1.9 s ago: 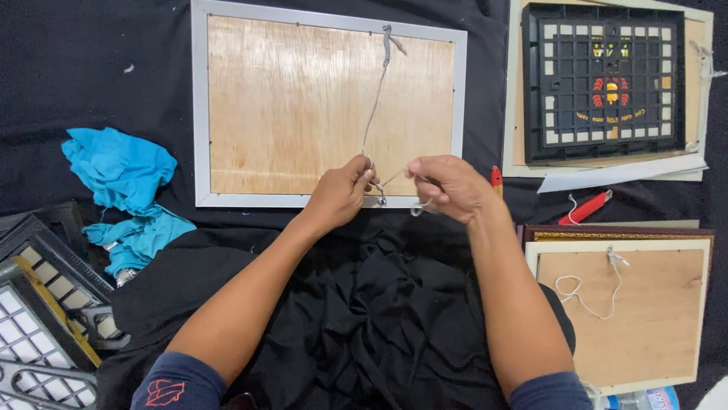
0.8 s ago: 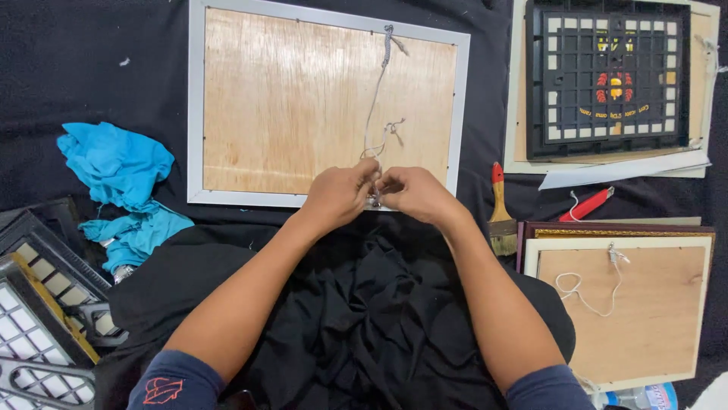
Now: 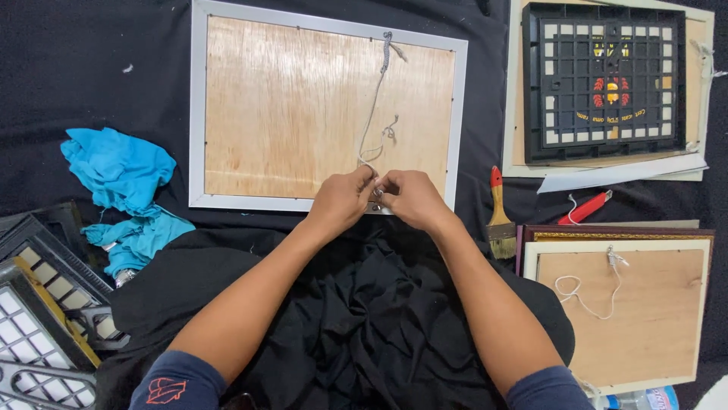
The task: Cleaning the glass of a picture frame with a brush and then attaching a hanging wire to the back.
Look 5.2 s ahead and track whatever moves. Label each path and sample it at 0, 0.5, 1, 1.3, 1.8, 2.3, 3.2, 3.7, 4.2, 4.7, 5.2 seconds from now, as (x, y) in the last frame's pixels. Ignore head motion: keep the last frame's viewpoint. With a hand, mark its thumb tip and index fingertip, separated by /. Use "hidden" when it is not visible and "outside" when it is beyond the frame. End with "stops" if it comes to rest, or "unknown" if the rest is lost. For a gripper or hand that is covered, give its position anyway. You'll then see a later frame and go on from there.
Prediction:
grayish-white hanging cord: (362, 147) (364, 141) (376, 151) (385, 161) (368, 155) (388, 148) (372, 150) (370, 149) (400, 157) (377, 149) (363, 150)
left hand: (374, 181)/(371, 188) (376, 178)/(376, 189) (386, 186)/(385, 198) (388, 195)/(390, 201) (382, 181)/(384, 190) (388, 192)/(382, 198) (384, 181)/(378, 194) (381, 177)/(378, 188) (404, 203)/(391, 211) (381, 186)/(372, 196) (375, 174)/(371, 196)
right hand: (378, 198)/(381, 195) (383, 193)/(387, 199) (415, 175)/(416, 174) (394, 159)/(398, 139) (404, 179)/(412, 168) (392, 182)/(389, 172) (387, 202)/(386, 204) (392, 201)/(395, 204) (426, 157)/(425, 159) (406, 176)/(405, 174) (378, 201)/(392, 205)

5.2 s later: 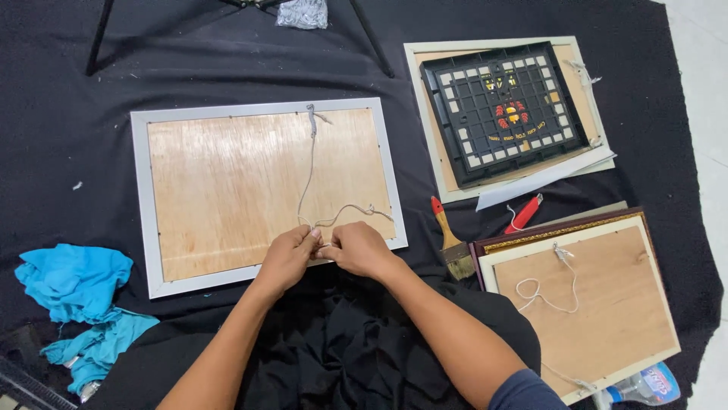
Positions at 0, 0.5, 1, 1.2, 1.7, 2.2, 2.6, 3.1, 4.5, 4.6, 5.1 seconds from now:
grayish-white hanging cord: (300, 212) (302, 212) (318, 215) (328, 215) (314, 210) (307, 210) (295, 211) (294, 204) (283, 194) stops
left hand: (316, 230)/(319, 251) (313, 227)/(316, 247) (330, 238)/(326, 252) (339, 251)/(327, 259) (319, 252)/(321, 250) (317, 234)/(318, 252) (315, 233)/(319, 253) (333, 248)/(321, 263) (305, 222)/(309, 245) (302, 221)/(309, 242) (303, 229)/(306, 247)
right hand: (324, 253)/(340, 254) (339, 260)/(352, 260) (372, 205)/(375, 201) (347, 204)/(350, 204) (344, 205)/(347, 196) (330, 256)/(336, 264) (343, 242)/(345, 243) (333, 213)/(328, 209) (324, 255)/(330, 251) (326, 250)/(328, 247) (335, 242)/(337, 243)

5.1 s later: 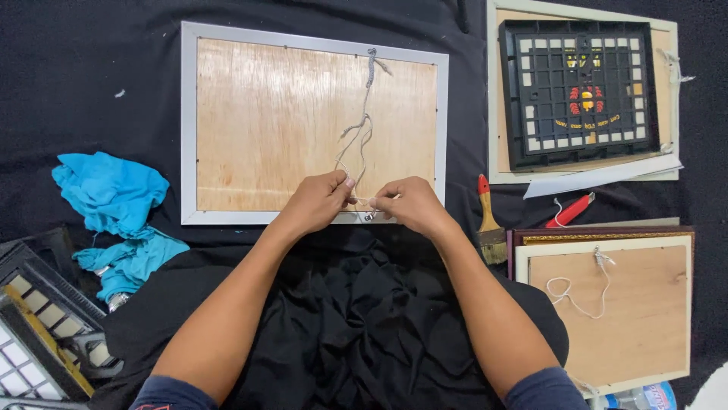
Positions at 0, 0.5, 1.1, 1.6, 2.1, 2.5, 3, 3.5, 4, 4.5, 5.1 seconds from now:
white picture frame with plywood backing: (316, 129) (316, 129) (316, 129) (316, 129) (316, 129) (317, 131) (323, 144) (321, 178) (313, 175) stops
grayish-white hanging cord: (362, 147) (359, 163) (370, 158) (284, 147) (254, 162) (216, 171) (216, 171) (216, 171) (317, 192) (430, 177) (489, 188)
left hand: (350, 184)/(348, 203) (352, 183)/(350, 207) (357, 178)/(361, 188) (214, 107)/(231, 110) (148, 96)/(164, 102) (219, 120)/(189, 113) (231, 138)/(150, 112) (241, 163)/(161, 139) (350, 134)/(349, 120) (357, 103)/(353, 107) (365, 100)/(359, 99)
right hand: (378, 203)/(378, 205) (385, 174)/(386, 178) (404, 165)/(404, 118) (358, 234)/(371, 250) (573, 118)/(561, 142) (429, 159)/(447, 151) (433, 165)/(446, 167) (428, 192)/(448, 195) (402, 189)/(421, 171) (374, 188)/(386, 170) (375, 180)/(384, 164)

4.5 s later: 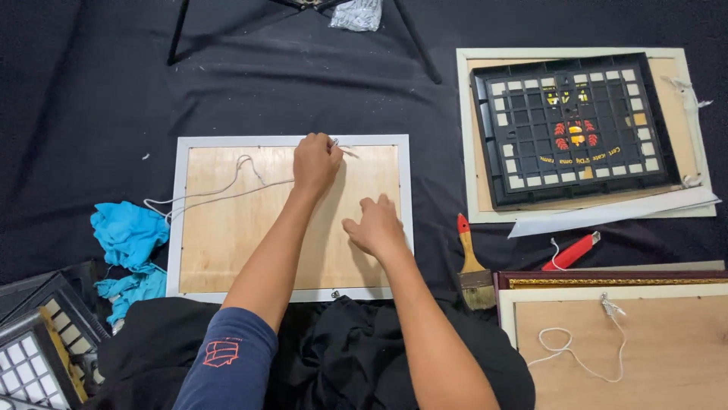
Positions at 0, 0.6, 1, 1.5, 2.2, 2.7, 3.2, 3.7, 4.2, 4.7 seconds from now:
grayish-white hanging cord: (233, 195) (284, 201) (276, 196) (272, 199) (257, 188) (240, 177) (234, 184) (243, 184) (248, 183) (257, 186)
left hand: (333, 148)/(331, 152) (336, 145)/(332, 144) (332, 132)/(329, 135) (331, 136)/(325, 140) (330, 138)/(327, 142) (335, 141)/(330, 144) (332, 147)/(325, 143) (333, 139)/(328, 140) (324, 131)/(325, 130) (327, 136)/(324, 135)

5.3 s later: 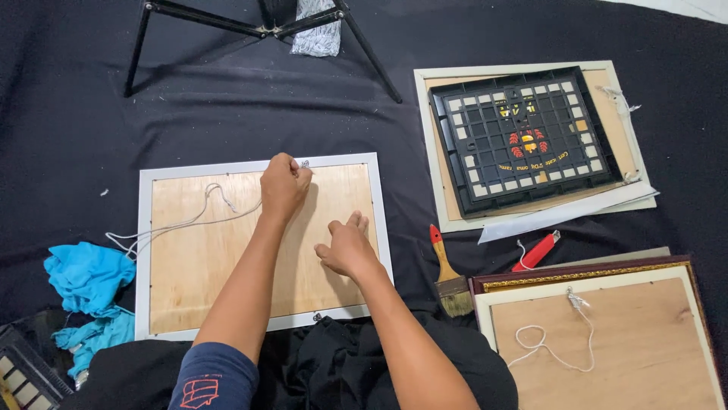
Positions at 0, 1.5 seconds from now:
grayish-white hanging cord: (200, 223) (218, 211)
left hand: (301, 175)/(297, 174) (320, 168)/(302, 170)

